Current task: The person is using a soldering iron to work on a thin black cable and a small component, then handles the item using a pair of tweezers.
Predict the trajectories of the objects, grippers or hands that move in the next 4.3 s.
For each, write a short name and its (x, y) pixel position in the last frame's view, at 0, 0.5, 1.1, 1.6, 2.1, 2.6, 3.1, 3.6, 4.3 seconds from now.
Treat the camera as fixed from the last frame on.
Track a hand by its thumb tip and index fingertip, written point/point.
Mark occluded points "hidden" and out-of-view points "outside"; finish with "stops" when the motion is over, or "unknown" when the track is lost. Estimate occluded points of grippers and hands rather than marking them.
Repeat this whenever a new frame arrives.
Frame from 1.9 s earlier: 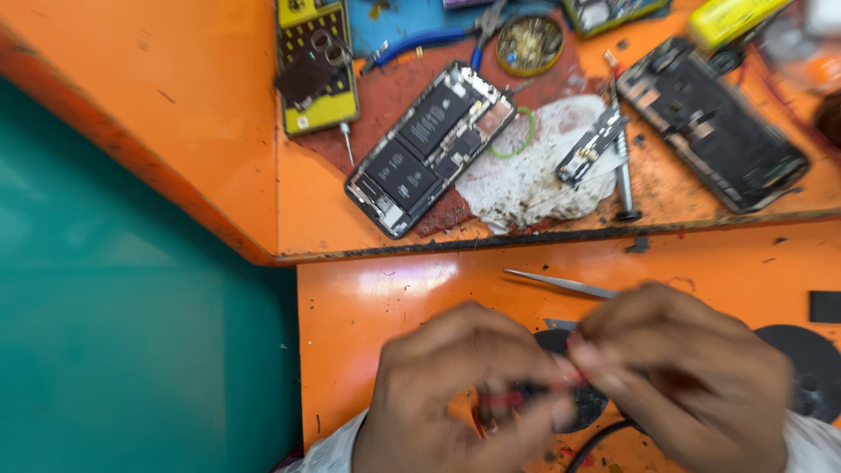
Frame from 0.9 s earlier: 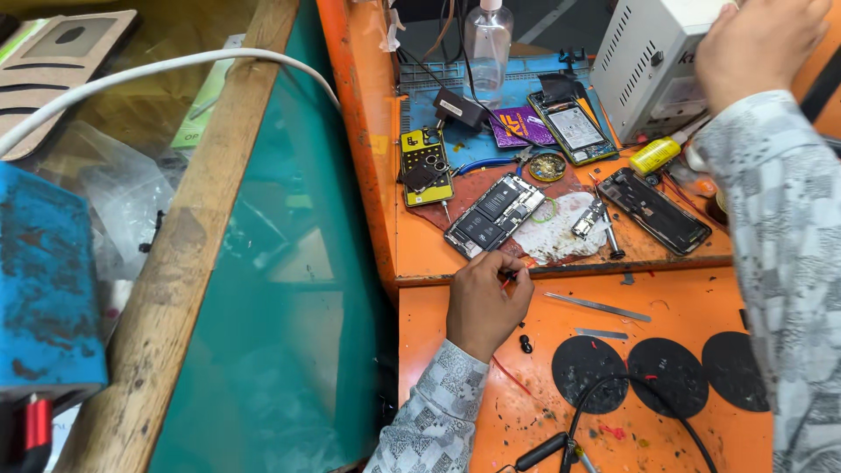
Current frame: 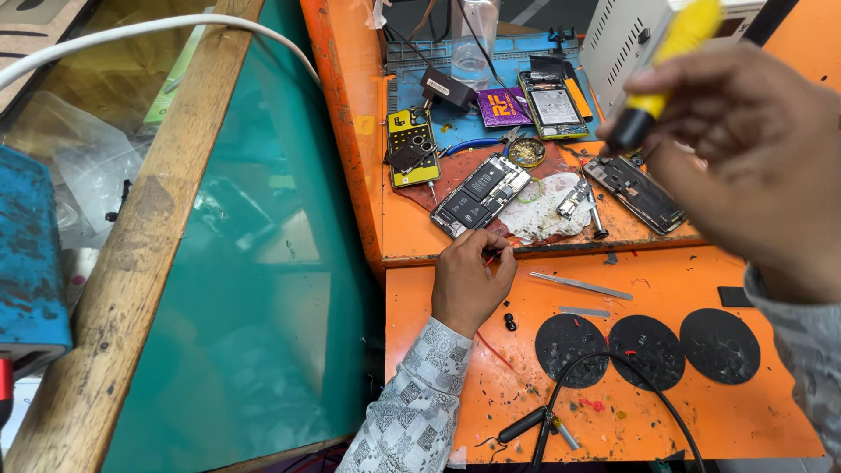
yellow-handled soldering iron: (664, 72) (775, 305) (601, 285) (594, 276) (597, 273) (589, 269) (606, 270) (579, 250) (575, 247)
thin red wire with small black component: (491, 255) (487, 247) (499, 240) (503, 236) (502, 238) (500, 240) (501, 245) (529, 257) (525, 268)
left hand: (509, 248)/(501, 248) (508, 240)/(500, 241) (513, 236)/(503, 224) (510, 235)/(505, 220) (510, 235)/(506, 220) (510, 236)/(506, 221) (517, 241)/(509, 228) (538, 262)/(531, 248) (542, 270)/(527, 267)
right hand: (657, 131)/(643, 87) (705, 326)/(753, 292) (600, 287)/(586, 258) (589, 280)/(575, 252) (594, 272)/(581, 252) (587, 267)/(572, 250) (593, 273)/(588, 243) (556, 258)/(563, 239) (560, 255)/(561, 246)

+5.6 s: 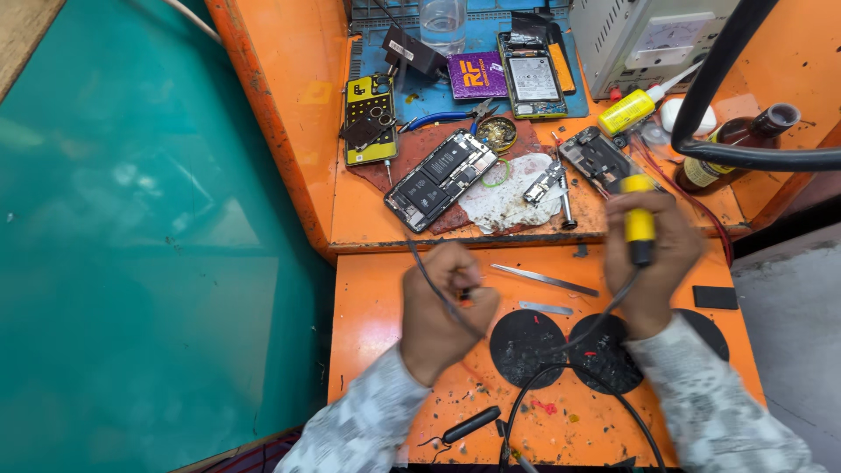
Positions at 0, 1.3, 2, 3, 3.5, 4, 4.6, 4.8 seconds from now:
yellow-handled soldering iron: (639, 208) (570, 261) (563, 263) (551, 154) (522, 146) (534, 181) (604, 246) (608, 247)
thin red wire with small black component: (465, 293) (494, 280) (493, 286) (455, 256) (457, 256) (456, 257) (463, 252) (467, 253)
left hand: (489, 285)/(474, 280) (515, 280)/(509, 269) (513, 280)/(506, 274) (476, 239)/(466, 240) (475, 238)/(466, 237) (472, 237)/(461, 236) (484, 240)/(474, 236) (479, 244)/(472, 237)
right hand: (597, 216)/(599, 217) (537, 276)/(562, 254) (536, 280)/(554, 258) (540, 150)/(543, 138) (512, 142)/(515, 128) (529, 183)/(535, 163) (642, 245)/(596, 240) (645, 244)/(602, 247)

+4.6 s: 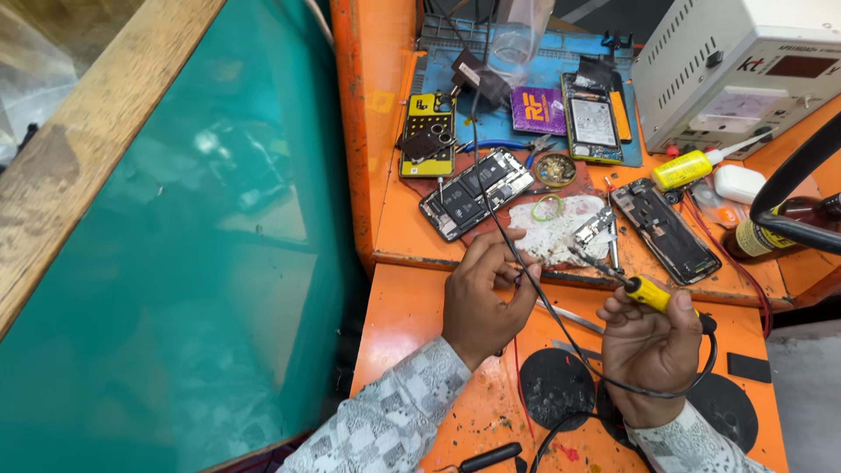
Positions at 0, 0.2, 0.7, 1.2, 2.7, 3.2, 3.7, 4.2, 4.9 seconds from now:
yellow-handled soldering iron: (649, 294) (652, 296) (644, 297) (609, 325) (586, 327) (584, 331) stops
thin red wire with small black component: (514, 277) (518, 279) (506, 291) (495, 290) stops
left hand: (537, 269)/(527, 263) (532, 273)/(525, 264) (529, 276)/(520, 273) (505, 272)/(493, 277) (504, 283)/(492, 287) stops
right hand: (690, 300)/(641, 288) (693, 299)/(646, 295) (650, 298)/(652, 280) (595, 312)/(606, 302) (569, 320)/(576, 305) (567, 325)/(566, 308) stops

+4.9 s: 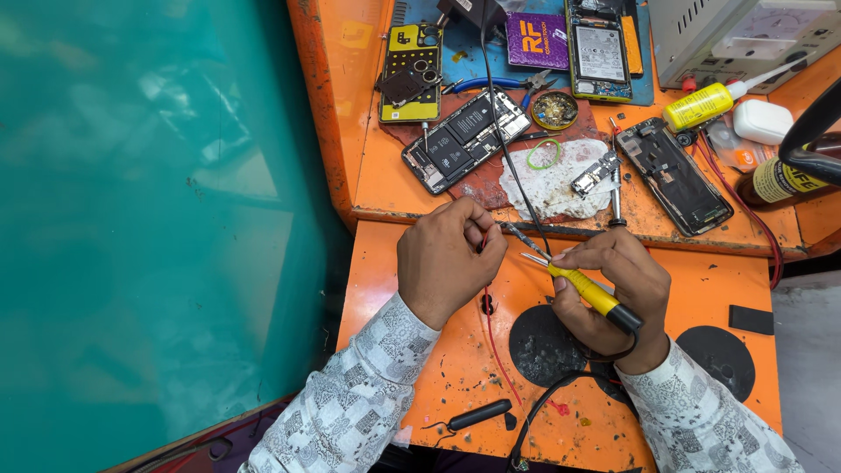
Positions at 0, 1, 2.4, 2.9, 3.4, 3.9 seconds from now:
yellow-handled soldering iron: (581, 284) (584, 287) (571, 301) stops
right hand: (563, 274)/(564, 257) (567, 275)/(575, 259) (551, 286)/(557, 277) stops

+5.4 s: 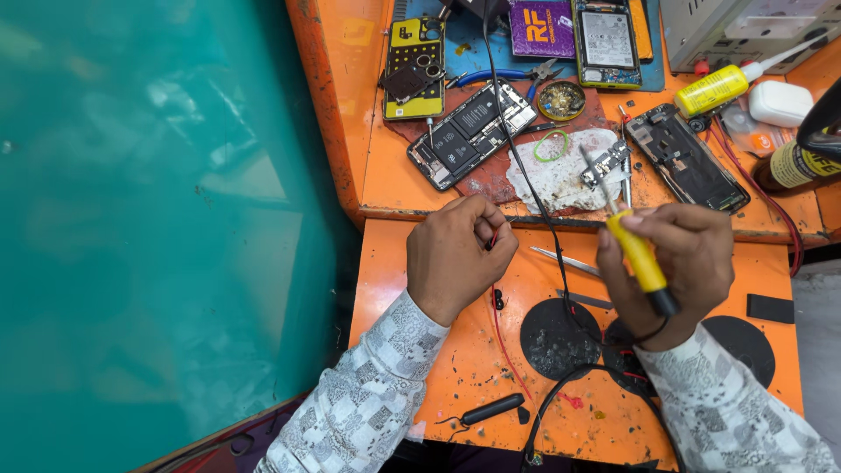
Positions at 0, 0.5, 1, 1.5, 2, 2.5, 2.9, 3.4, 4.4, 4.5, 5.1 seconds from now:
yellow-handled soldering iron: (631, 243) (593, 62) (623, 74) (625, 228) (617, 240) (606, 247) (608, 247) (610, 241) (676, 216) (672, 230) (600, 273)
thin red wire with small black component: (491, 243) (492, 241) (494, 240) (508, 259) (510, 262) (509, 264) (509, 262) (509, 262) (500, 252) (489, 249) (484, 252)
small round tin of solder flux: (561, 100) (557, 103) (572, 112) (550, 194) stops
left hand: (506, 230)/(495, 232) (506, 229)/(494, 231) (511, 226)/(497, 230) (528, 251)/(514, 243) (531, 256)/(518, 245) (529, 255)/(517, 245) (529, 255)/(517, 245) (528, 257)/(515, 248) (518, 236)/(505, 235) (507, 231)/(496, 235) (499, 238)/(488, 240)
right hand: (612, 232)/(635, 220) (550, 116)/(574, 62) (560, 133)/(600, 80) (583, 235)/(599, 193) (608, 235)/(613, 211) (600, 241)/(599, 216) (601, 242)/(601, 216) (604, 241)/(606, 219) (717, 214)/(671, 220) (704, 226)/(664, 220) (592, 261)/(594, 245)

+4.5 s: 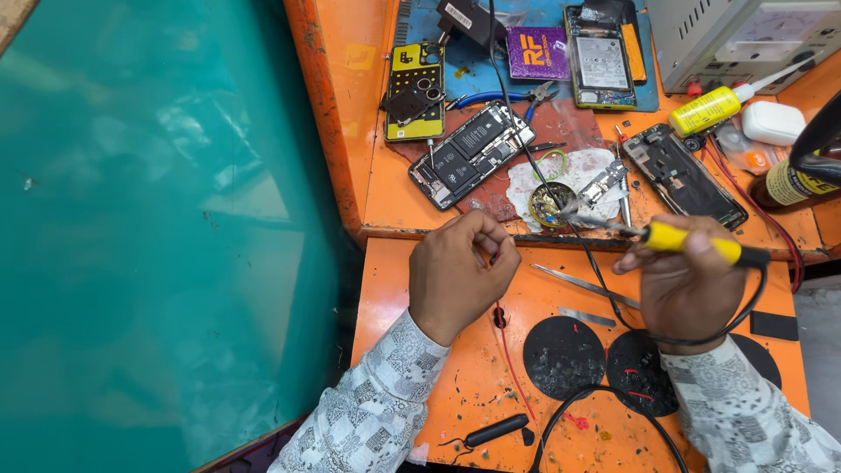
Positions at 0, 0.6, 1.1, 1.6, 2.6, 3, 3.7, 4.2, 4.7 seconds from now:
yellow-handled soldering iron: (675, 239) (604, 283) (596, 283) (592, 287) stops
right hand: (708, 235)/(667, 229) (596, 271)/(598, 256) (588, 275)/(589, 258) (584, 279)/(584, 261) (584, 281)/(583, 262) (582, 282)/(585, 262) stops

